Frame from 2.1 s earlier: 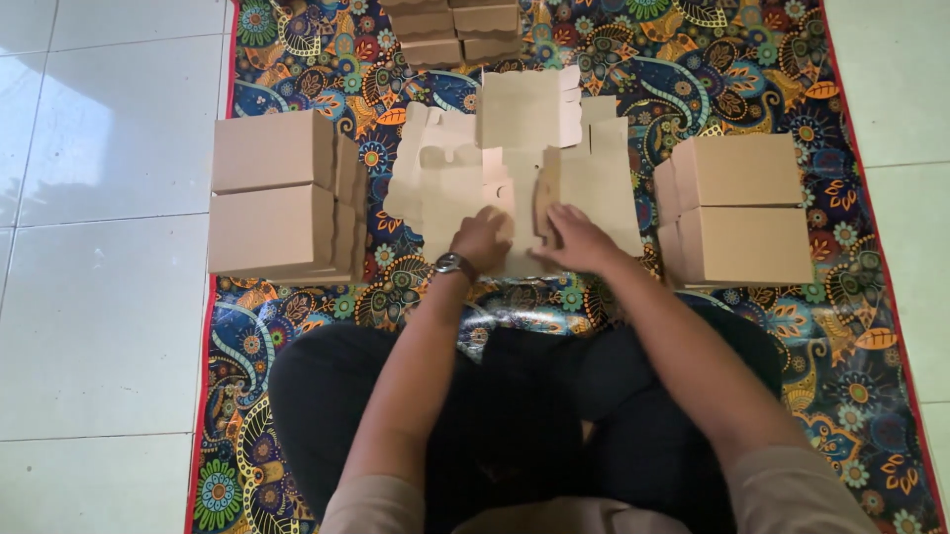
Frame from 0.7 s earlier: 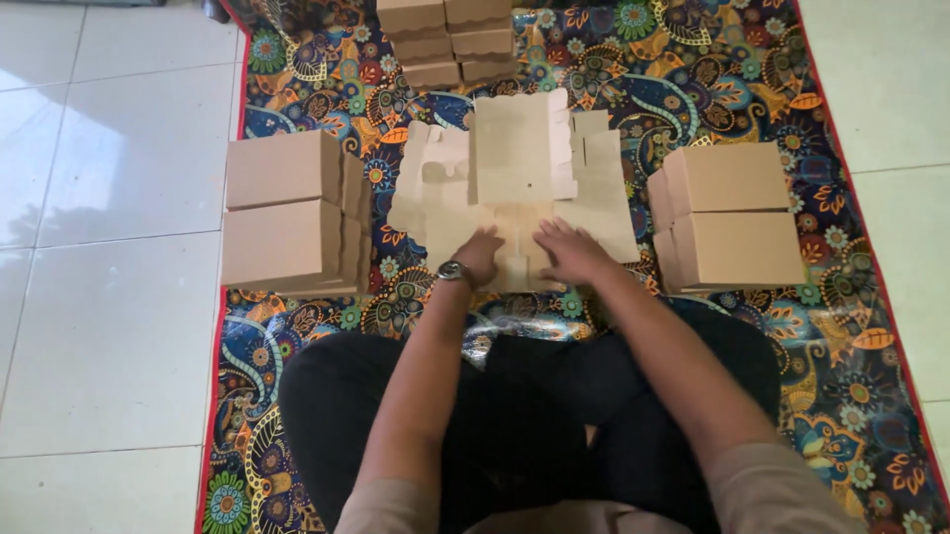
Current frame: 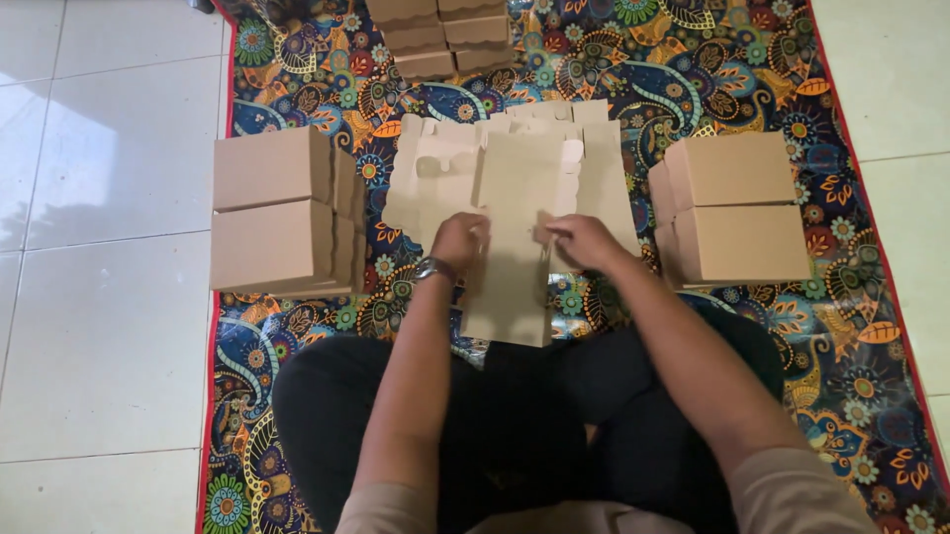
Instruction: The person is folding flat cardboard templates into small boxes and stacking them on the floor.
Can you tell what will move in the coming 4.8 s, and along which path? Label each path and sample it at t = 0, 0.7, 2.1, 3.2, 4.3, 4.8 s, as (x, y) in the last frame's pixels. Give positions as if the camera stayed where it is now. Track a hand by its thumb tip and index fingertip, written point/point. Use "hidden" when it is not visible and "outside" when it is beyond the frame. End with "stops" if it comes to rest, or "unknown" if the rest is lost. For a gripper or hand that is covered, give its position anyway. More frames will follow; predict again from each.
brown die-cut cardboard box template: (515, 234) (529, 252) (525, 259) (524, 235) (538, 213) (531, 210)
left hand: (479, 232)/(487, 228) (477, 246)/(471, 226) (498, 250)/(491, 219) (501, 240)/(493, 217) (531, 276)/(533, 254) (502, 297)/(508, 264)
right hand: (565, 243)/(547, 232) (584, 227)/(586, 207) (551, 205)/(547, 193) (552, 216)/(549, 197) (563, 232)/(551, 225) (560, 292)/(546, 271)

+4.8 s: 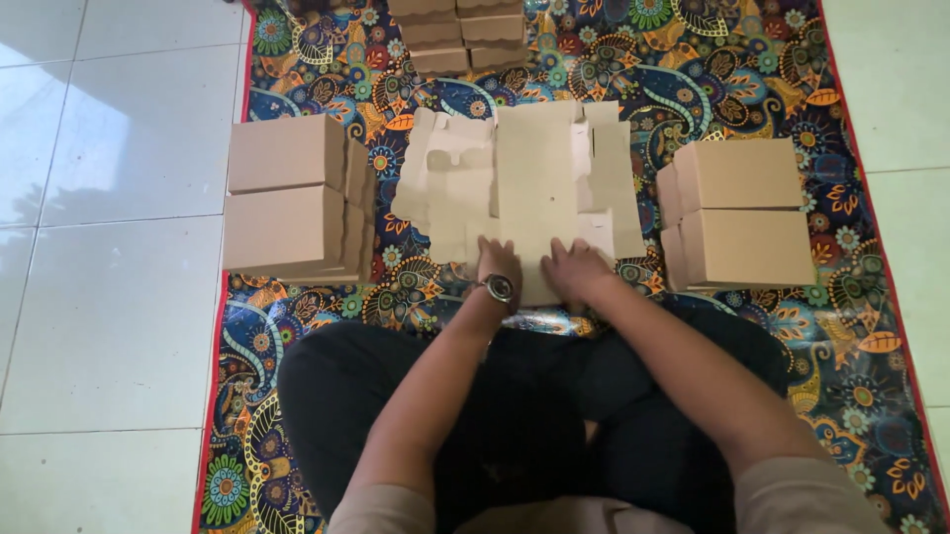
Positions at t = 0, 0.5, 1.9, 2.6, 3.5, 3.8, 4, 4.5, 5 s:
left hand: (507, 287)/(514, 256) (514, 260)/(499, 248) (503, 236)/(509, 219) (494, 240)/(490, 234) (504, 240)/(508, 240) (494, 241)/(515, 227) (484, 242)/(495, 228) (489, 252)/(478, 248) (489, 260)/(474, 259)
right hand: (565, 284)/(552, 264) (573, 254)/(569, 243) (564, 260)/(566, 244) (560, 262)/(564, 247) stops

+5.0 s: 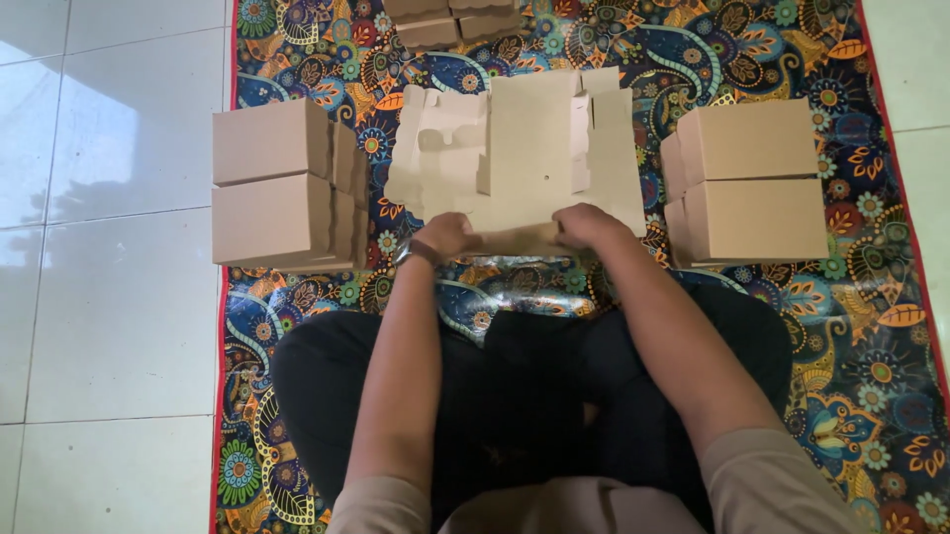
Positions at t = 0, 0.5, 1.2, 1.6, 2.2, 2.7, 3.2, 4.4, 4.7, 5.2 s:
brown die-cut cardboard box template: (531, 172) (533, 173) (533, 173) (535, 169) (526, 207) (519, 199) (516, 202) (525, 213) (518, 221) (517, 226)
left hand: (482, 241)/(468, 240) (523, 252)/(499, 204) (516, 251)/(516, 203) (522, 265)/(516, 202) (515, 251)/(500, 255) (505, 222)/(485, 209) (489, 224)/(472, 197) (525, 283)/(521, 251) (523, 259)/(517, 223) (526, 261)/(521, 222)
right hand: (555, 241)/(560, 230) (552, 241)/(562, 220) (543, 227)/(530, 201) (557, 248)/(545, 198) (573, 236)/(557, 237) (555, 222)/(565, 199) (549, 217)/(548, 189) (561, 215)/(570, 188) (541, 164)/(539, 147) (541, 160)/(536, 135)

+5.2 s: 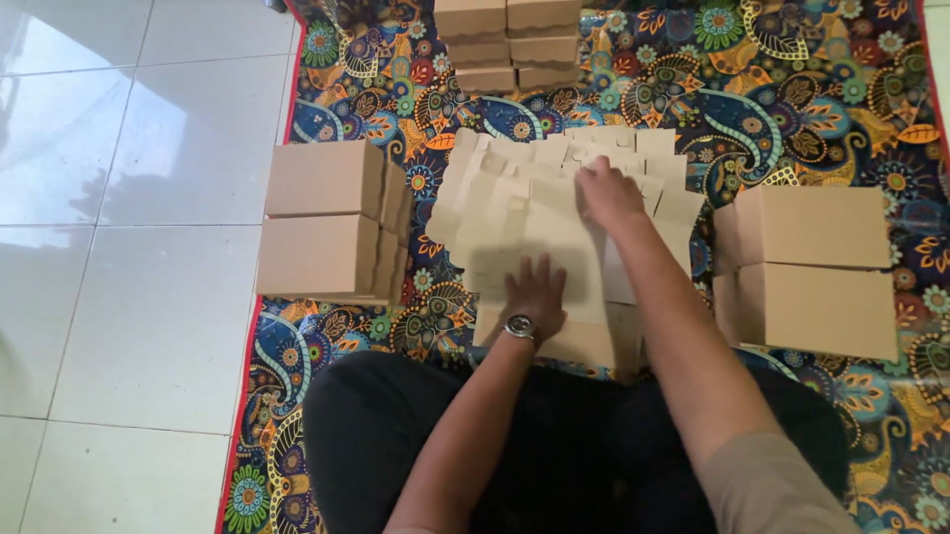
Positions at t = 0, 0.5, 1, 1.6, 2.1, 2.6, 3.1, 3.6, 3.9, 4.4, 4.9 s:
brown die-cut cardboard box template: (557, 276) (568, 278) (561, 278) (562, 284) (562, 302) (560, 300) (565, 293) (554, 301) (558, 312) (596, 255) (577, 220)
left hand: (563, 313)/(560, 271) (536, 208)/(535, 173) (531, 213)/(535, 187) (515, 203)/(532, 200) (523, 239)/(520, 239) (578, 356)/(567, 309) (571, 329)/(557, 284) (577, 337)/(563, 297) (570, 373)/(571, 310) (556, 320)/(560, 312) (559, 306)/(553, 296)
right hand: (590, 212)/(587, 186) (596, 205)/(586, 193) (597, 226)/(598, 197) (613, 219)/(596, 209) (594, 247)/(592, 234) (599, 230)/(596, 231) (617, 245)/(612, 253) (590, 327)/(566, 286) (589, 334)/(565, 286) (654, 193)/(646, 163) (575, 347)/(580, 313)

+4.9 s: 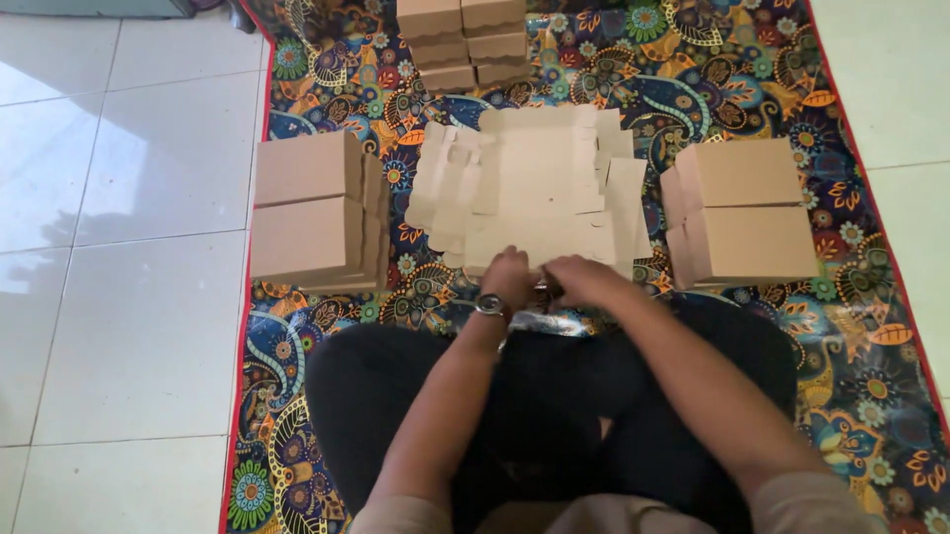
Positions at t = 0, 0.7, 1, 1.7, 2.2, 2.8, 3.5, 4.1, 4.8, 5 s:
brown die-cut cardboard box template: (539, 196) (545, 186) (537, 186) (535, 186) (529, 187) (520, 246) (524, 242) (521, 249) (531, 239) (531, 239)
left hand: (532, 280)/(526, 271) (498, 263)/(484, 255) (483, 258)/(476, 245) (531, 249)/(517, 207) (544, 266)/(534, 233) (512, 227)/(507, 242) (476, 189)/(460, 187) (478, 178)/(482, 195) (527, 190)/(510, 170) (527, 191)/(511, 172)
right hand: (549, 309)/(551, 279) (537, 283)/(532, 275) (578, 245)/(595, 223) (553, 224)/(560, 218) (528, 255)/(547, 230) (563, 220)/(550, 246) (597, 171)/(581, 165) (549, 178)/(540, 173) (513, 181)/(531, 167) (513, 183)/(531, 167)

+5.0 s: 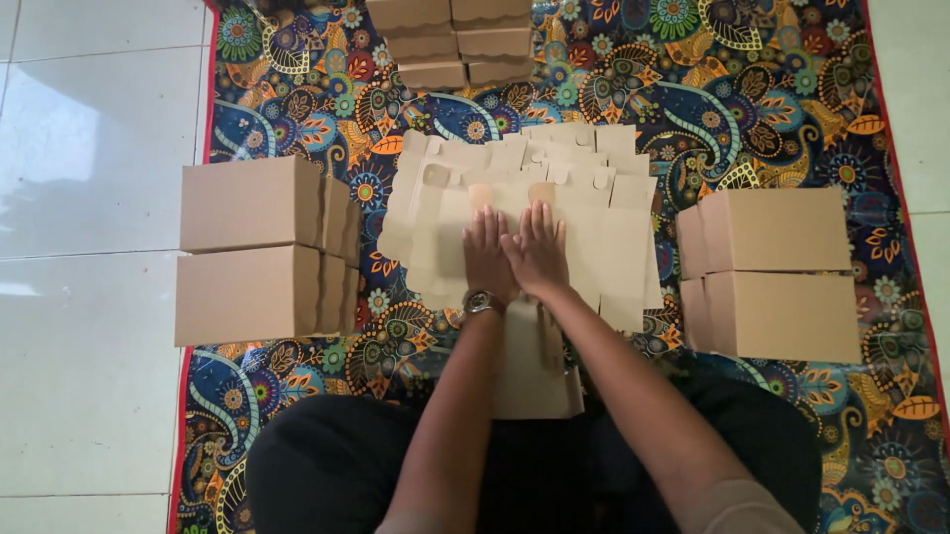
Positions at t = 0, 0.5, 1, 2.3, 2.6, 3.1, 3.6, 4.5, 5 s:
brown die-cut cardboard box template: (522, 297) (510, 304) (528, 310) (544, 253) (543, 258) (552, 258) stops
left hand: (520, 239)/(502, 212) (500, 249)/(469, 203) (481, 304)/(464, 279) (466, 297)/(462, 298) (478, 302)/(470, 294) (489, 312)/(484, 305) (497, 311)/(492, 307) (501, 308)/(500, 310) (506, 317)/(505, 327)
right hand: (504, 234)/(527, 210) (534, 233)/(565, 200) (594, 318)/(593, 295) (564, 317)/(577, 292) (507, 381)/(503, 361) (515, 334)/(529, 341) (520, 333)/(520, 322) stops

